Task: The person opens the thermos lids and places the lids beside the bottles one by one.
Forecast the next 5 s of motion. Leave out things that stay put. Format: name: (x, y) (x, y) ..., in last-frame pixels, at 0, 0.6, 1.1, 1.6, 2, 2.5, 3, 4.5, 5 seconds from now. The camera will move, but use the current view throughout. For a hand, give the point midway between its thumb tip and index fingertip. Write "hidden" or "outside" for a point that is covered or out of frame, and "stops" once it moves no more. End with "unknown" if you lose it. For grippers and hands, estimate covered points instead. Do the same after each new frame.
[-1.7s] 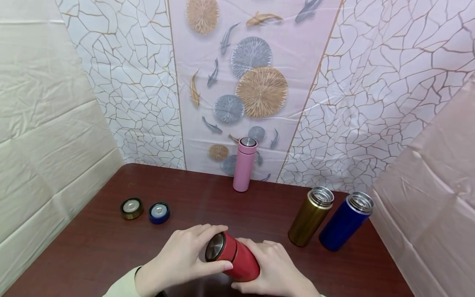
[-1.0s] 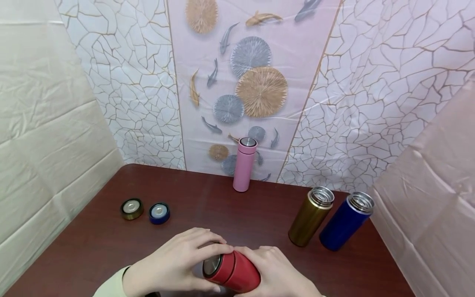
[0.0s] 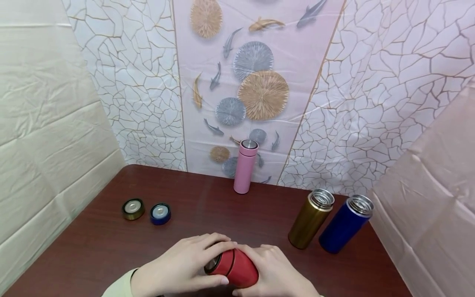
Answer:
left hand: (237, 261) (230, 268) (228, 264) (223, 264) (235, 267) (231, 268) (227, 267) (231, 265) (228, 263)

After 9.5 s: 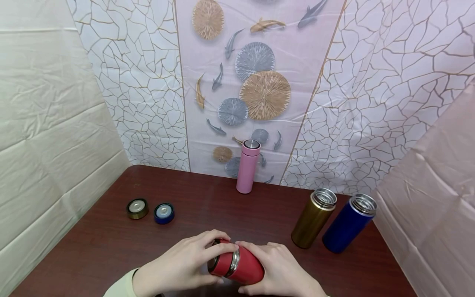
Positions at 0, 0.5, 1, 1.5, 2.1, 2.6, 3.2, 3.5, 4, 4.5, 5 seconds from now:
red thermos bottle: (249, 266) (249, 268) (248, 269) (248, 270) (253, 264) (255, 261) (257, 260) (258, 260) (259, 260) stops
red thermos lid: (220, 260) (218, 261) (217, 260) (216, 261) (203, 250) (196, 237) (176, 209) (159, 192) (129, 184) (112, 193) (104, 205)
left hand: (236, 264) (235, 262) (232, 262) (229, 264) (215, 248) (210, 237) (192, 206) (171, 188) (139, 181) (122, 189) (115, 200)
right hand: (242, 264) (240, 266) (241, 268) (240, 269) (247, 261) (249, 259) (252, 258) (253, 258) stops

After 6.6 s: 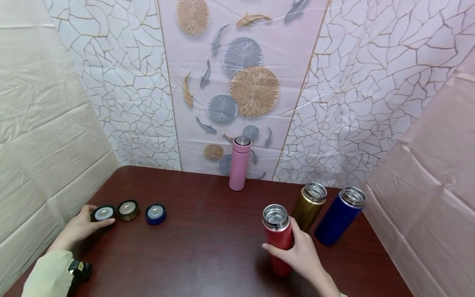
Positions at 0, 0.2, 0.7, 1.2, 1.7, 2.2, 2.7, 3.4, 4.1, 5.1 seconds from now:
red thermos bottle: (279, 241) (282, 239) (289, 238) (296, 239) (298, 238) (299, 236) (301, 234) (298, 230) stops
left hand: (110, 212) (111, 212) (112, 212) (114, 211) (116, 207) (114, 206) (115, 210) (124, 179) (177, 184) (202, 192)
right hand: (277, 230) (281, 228) (289, 227) (297, 229) (300, 231) (302, 229) (304, 228) (325, 219) (321, 216) (255, 176)

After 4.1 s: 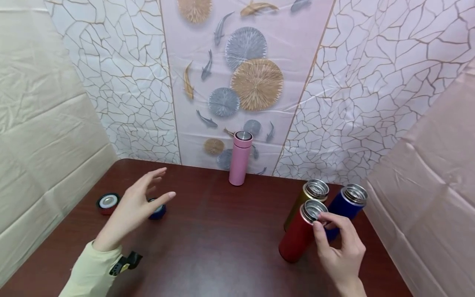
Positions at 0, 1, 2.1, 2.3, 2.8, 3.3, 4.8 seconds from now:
pink thermos bottle: (239, 163) (239, 163) (239, 163) (239, 163) (239, 164) (237, 166) (228, 209)
pink thermos lid: (243, 139) (243, 139) (243, 139) (243, 139) (243, 139) (238, 139) (221, 166)
left hand: (177, 180) (202, 189) (206, 192) (204, 191) (205, 191) (206, 193) (209, 194)
right hand: (324, 215) (257, 173) (245, 148) (242, 154) (240, 156) (238, 158) (224, 194)

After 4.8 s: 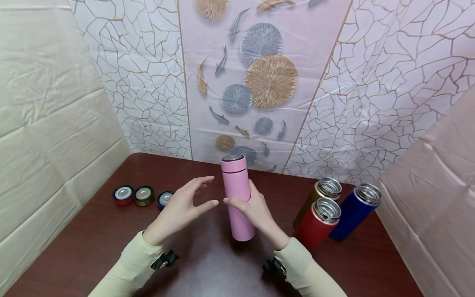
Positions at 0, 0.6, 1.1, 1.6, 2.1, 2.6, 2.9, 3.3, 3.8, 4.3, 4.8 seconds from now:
pink thermos bottle: (239, 205) (240, 230) (246, 251) (248, 269) (249, 265) (250, 259) (251, 252) (252, 246) (249, 237) (254, 261) (252, 265)
pink thermos lid: (234, 163) (227, 187) (224, 216) (222, 244) (224, 240) (227, 236) (230, 240) (231, 235) (229, 224) (234, 245) (228, 250)
left hand: (221, 189) (221, 188) (228, 213) (239, 246) (241, 244) (245, 238) (248, 238) (250, 233) (247, 220) (238, 243) (231, 251)
right hand: (236, 190) (234, 214) (235, 241) (240, 272) (238, 264) (239, 254) (240, 252) (241, 248) (241, 233) (242, 260) (240, 265)

